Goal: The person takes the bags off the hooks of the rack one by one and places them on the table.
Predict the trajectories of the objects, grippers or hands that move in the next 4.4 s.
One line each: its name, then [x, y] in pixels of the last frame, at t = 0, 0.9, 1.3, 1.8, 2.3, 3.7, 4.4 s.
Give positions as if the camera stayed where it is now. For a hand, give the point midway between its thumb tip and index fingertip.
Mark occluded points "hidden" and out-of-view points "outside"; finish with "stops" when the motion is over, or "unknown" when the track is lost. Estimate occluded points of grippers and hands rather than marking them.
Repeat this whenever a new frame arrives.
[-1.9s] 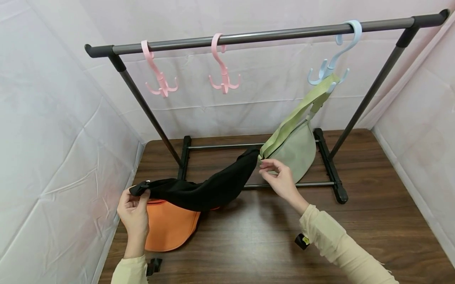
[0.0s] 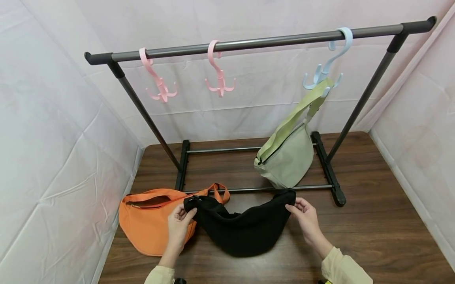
left hand: [193, 204] [194, 197] [193, 197] [193, 197] [190, 192] [293, 98] [317, 71]
right hand: [280, 199] [272, 197] [269, 196] [270, 196] [278, 192] [302, 180] [304, 184]

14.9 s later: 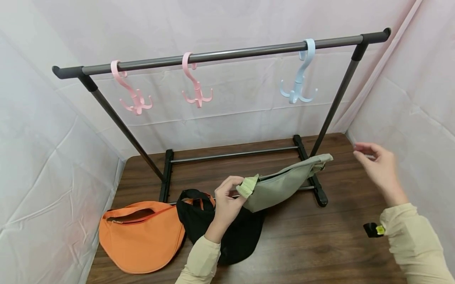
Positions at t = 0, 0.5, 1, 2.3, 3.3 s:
light green crescent bag: [282, 187] [277, 177] [273, 179] [319, 211] [326, 217]
left hand: [245, 185] [236, 178] [231, 179] [267, 199] [273, 201]
right hand: [341, 148] [314, 172] [294, 171] [347, 199] [354, 204]

